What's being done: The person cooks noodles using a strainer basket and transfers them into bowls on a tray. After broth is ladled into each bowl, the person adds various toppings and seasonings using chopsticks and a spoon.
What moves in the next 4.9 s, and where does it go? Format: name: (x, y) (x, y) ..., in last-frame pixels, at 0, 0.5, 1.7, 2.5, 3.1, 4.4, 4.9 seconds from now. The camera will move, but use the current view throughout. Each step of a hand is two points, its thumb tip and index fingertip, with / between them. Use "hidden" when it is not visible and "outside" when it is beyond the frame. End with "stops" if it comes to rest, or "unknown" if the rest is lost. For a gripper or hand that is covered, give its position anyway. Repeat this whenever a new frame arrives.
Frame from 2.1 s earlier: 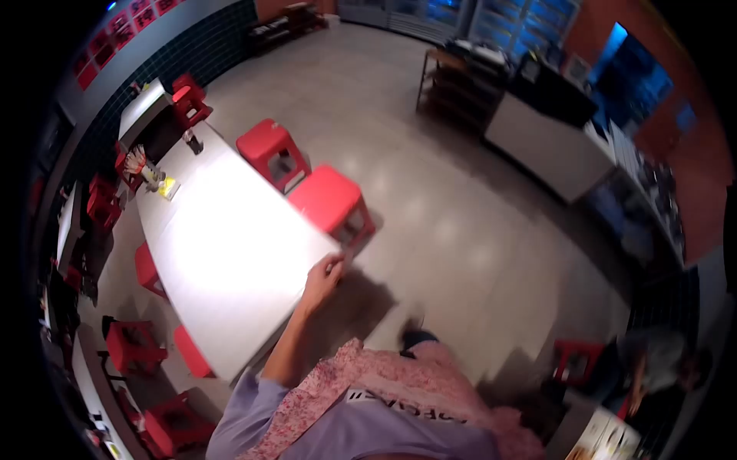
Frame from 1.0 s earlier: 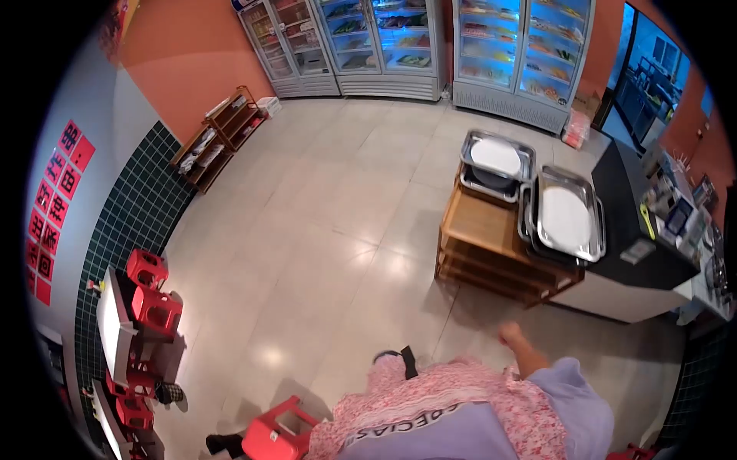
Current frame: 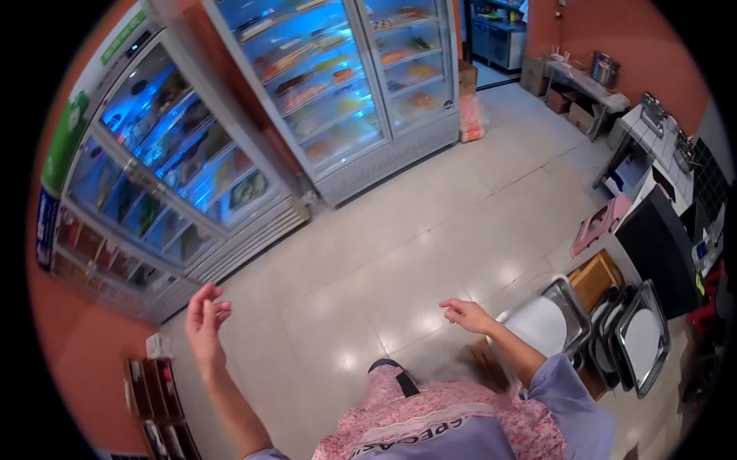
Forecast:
left hand: (207, 299)/(210, 287) outside outside outside outside (374, 7)/(374, 7) (357, 12)/(357, 13)
right hand: (449, 314)/(443, 306) (550, 27)/(550, 23) (536, 62)/(536, 64) outside (464, 12)/(461, 12) (392, 9)/(391, 10) (370, 8)/(369, 8)

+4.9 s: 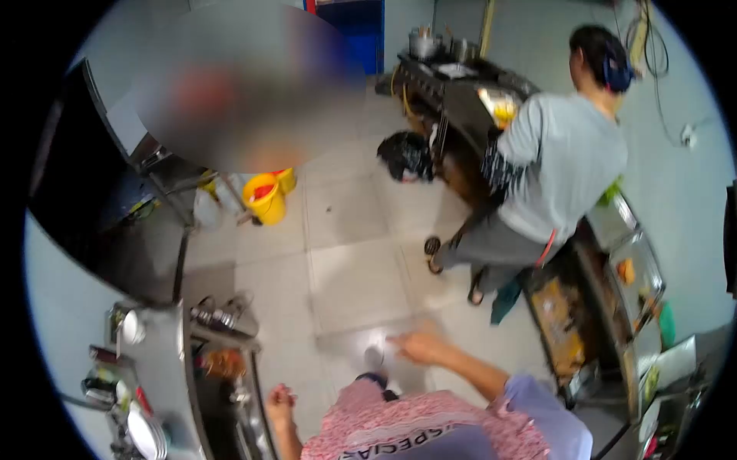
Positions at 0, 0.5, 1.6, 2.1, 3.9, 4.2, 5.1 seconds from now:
long wooden chopsticks: hidden hidden hidden hidden (254, 61) (242, 76) (306, 47)
left hand: (281, 384)/(284, 384) (318, 140)/(320, 140) (333, 50)/(333, 52) (360, 35)/(360, 37) unknown
right hand: (395, 356)/(388, 341) (371, 175)/(369, 171) (365, 70)/(367, 69) (384, 53)/(387, 53) unknown

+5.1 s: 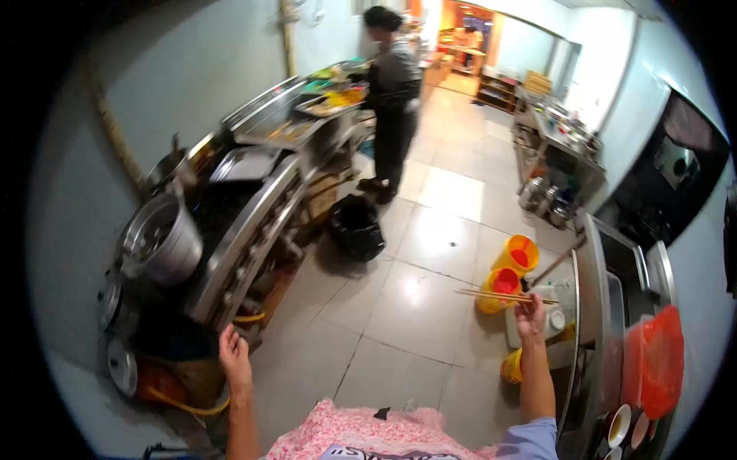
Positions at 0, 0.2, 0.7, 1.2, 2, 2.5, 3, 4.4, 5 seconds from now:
long wooden chopsticks: (507, 297) (346, 287) (139, 221) (141, 229) (149, 222) (150, 228) (148, 212) (157, 174) (199, 192)
metal strainer basket with wooden handle: (153, 240) (153, 240) (153, 240) (154, 239) (138, 244) (131, 245) (140, 249) (123, 225) (126, 216)
portion of white noodles: hidden hidden hidden (153, 243) (149, 258) (150, 263) (139, 242) (122, 227) (126, 217)
left hand: (241, 338)/(232, 323) (161, 335)/(155, 324) (122, 242)/(113, 241) (128, 224)/(128, 227) (115, 232)/(113, 231) (116, 249)/(109, 243) (137, 246)/(135, 247) (113, 197)/(115, 206) (104, 188)/(107, 199)
right hand: (538, 295)/(533, 296) (412, 261)/(396, 277) (153, 189)/(156, 203) (145, 225)/(147, 232) (153, 208)/(156, 215) (158, 206)/(159, 213) (158, 187)/(158, 194) (175, 149)/(177, 151) (235, 169)/(236, 174)

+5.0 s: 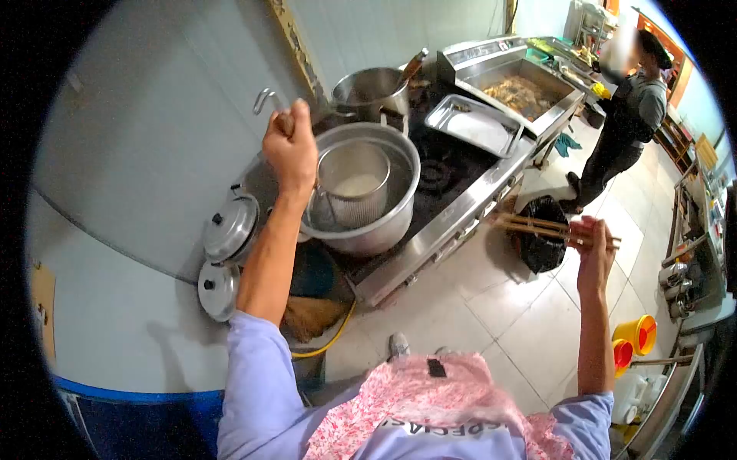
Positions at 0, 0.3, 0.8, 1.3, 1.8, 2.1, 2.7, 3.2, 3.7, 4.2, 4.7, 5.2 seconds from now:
long wooden chopsticks: (555, 231) (570, 256) (548, 251) (498, 230) (492, 241) (496, 236) (529, 230) (547, 287) (561, 301) (574, 332) (577, 351) (567, 357)
metal strainer basket with wooden handle: (354, 181) (365, 178) (344, 169) (362, 159) (356, 160) (365, 140) (381, 142) (362, 147) (370, 165) (395, 191) (406, 191) (400, 197)
portion of white noodles: (355, 185) (370, 181) (347, 179) (363, 166) (363, 154) (363, 147) (386, 150) (368, 155) (375, 177) (402, 206) (414, 204) (406, 210)
left hand: (296, 102)/(296, 123) (280, 119)/(288, 139) (256, 125)/(265, 148) (247, 120)/(252, 152) (264, 99)/(275, 124) (271, 85)/(280, 108) (273, 117)/(283, 138) (244, 128)/(260, 144) (250, 126)/(267, 148) (303, 139)/(301, 161) (308, 123)/(304, 151) (296, 130)/(299, 151)
right hand: (602, 220)/(585, 215) (613, 251)/(599, 247) (549, 240)/(542, 242) (487, 232)/(496, 223) (478, 213)/(480, 215) (481, 211)/(483, 211) (526, 230)/(526, 234) (543, 281)/(539, 293) (561, 300)/(555, 306) (571, 331)/(567, 337) (576, 351)/(570, 353) (565, 358)/(561, 360)

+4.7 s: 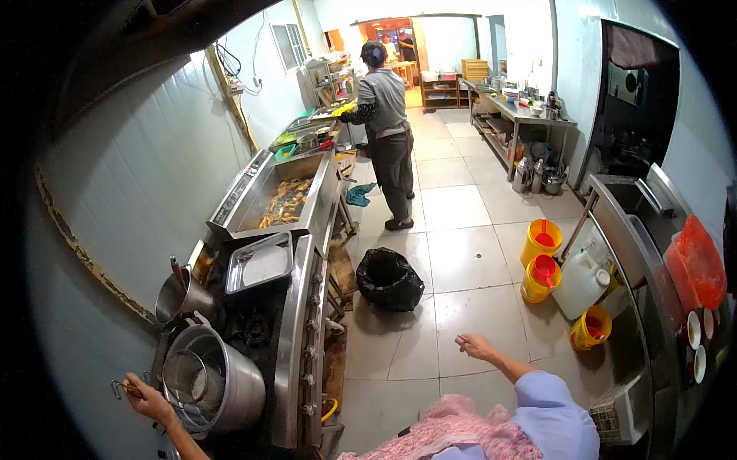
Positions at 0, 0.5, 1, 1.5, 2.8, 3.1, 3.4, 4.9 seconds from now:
long wooden chopsticks: (462, 340) (458, 353) (459, 356) (459, 355) (459, 357) (459, 360) (453, 361) (458, 382)
metal strainer basket with wooden handle: (191, 378) (193, 383) (186, 381) (189, 384) (179, 384) (180, 385) (183, 387) (184, 396)
portion of white noodles: (199, 383) (200, 388) (192, 386) (197, 389) (186, 388) (185, 390) (191, 392) (190, 401)
right hand: (459, 342)/(459, 347) (457, 355)/(457, 359) (459, 357)/(461, 359) (462, 359)/(460, 362) (459, 359)/(458, 360) (457, 363)/(459, 364) (457, 363)/(452, 364) (458, 385)/(458, 387)

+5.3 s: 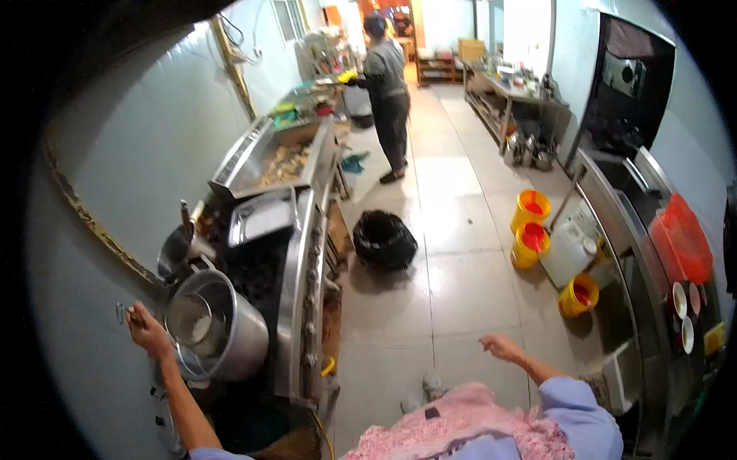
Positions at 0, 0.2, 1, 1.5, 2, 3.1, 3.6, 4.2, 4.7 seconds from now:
long wooden chopsticks: (485, 343) (500, 343) (662, 357) hidden (704, 309) (703, 316) (714, 318) (701, 317) (695, 310)
metal strainer basket with wooden handle: (193, 322) (186, 322) (620, 246) (716, 299) (711, 295) (720, 291) (718, 292) (715, 291) (712, 288)
portion of white noodles: (200, 329) (192, 330) (595, 239) (715, 301) (710, 295) (714, 293) (712, 292) (708, 307) (709, 305)
left hand: (138, 300)/(141, 305) (134, 296)/(124, 296) (615, 183)/(610, 171) unknown
right hand: (485, 345)/(482, 344) (501, 346)/(496, 345) (661, 357)/(658, 353) unknown

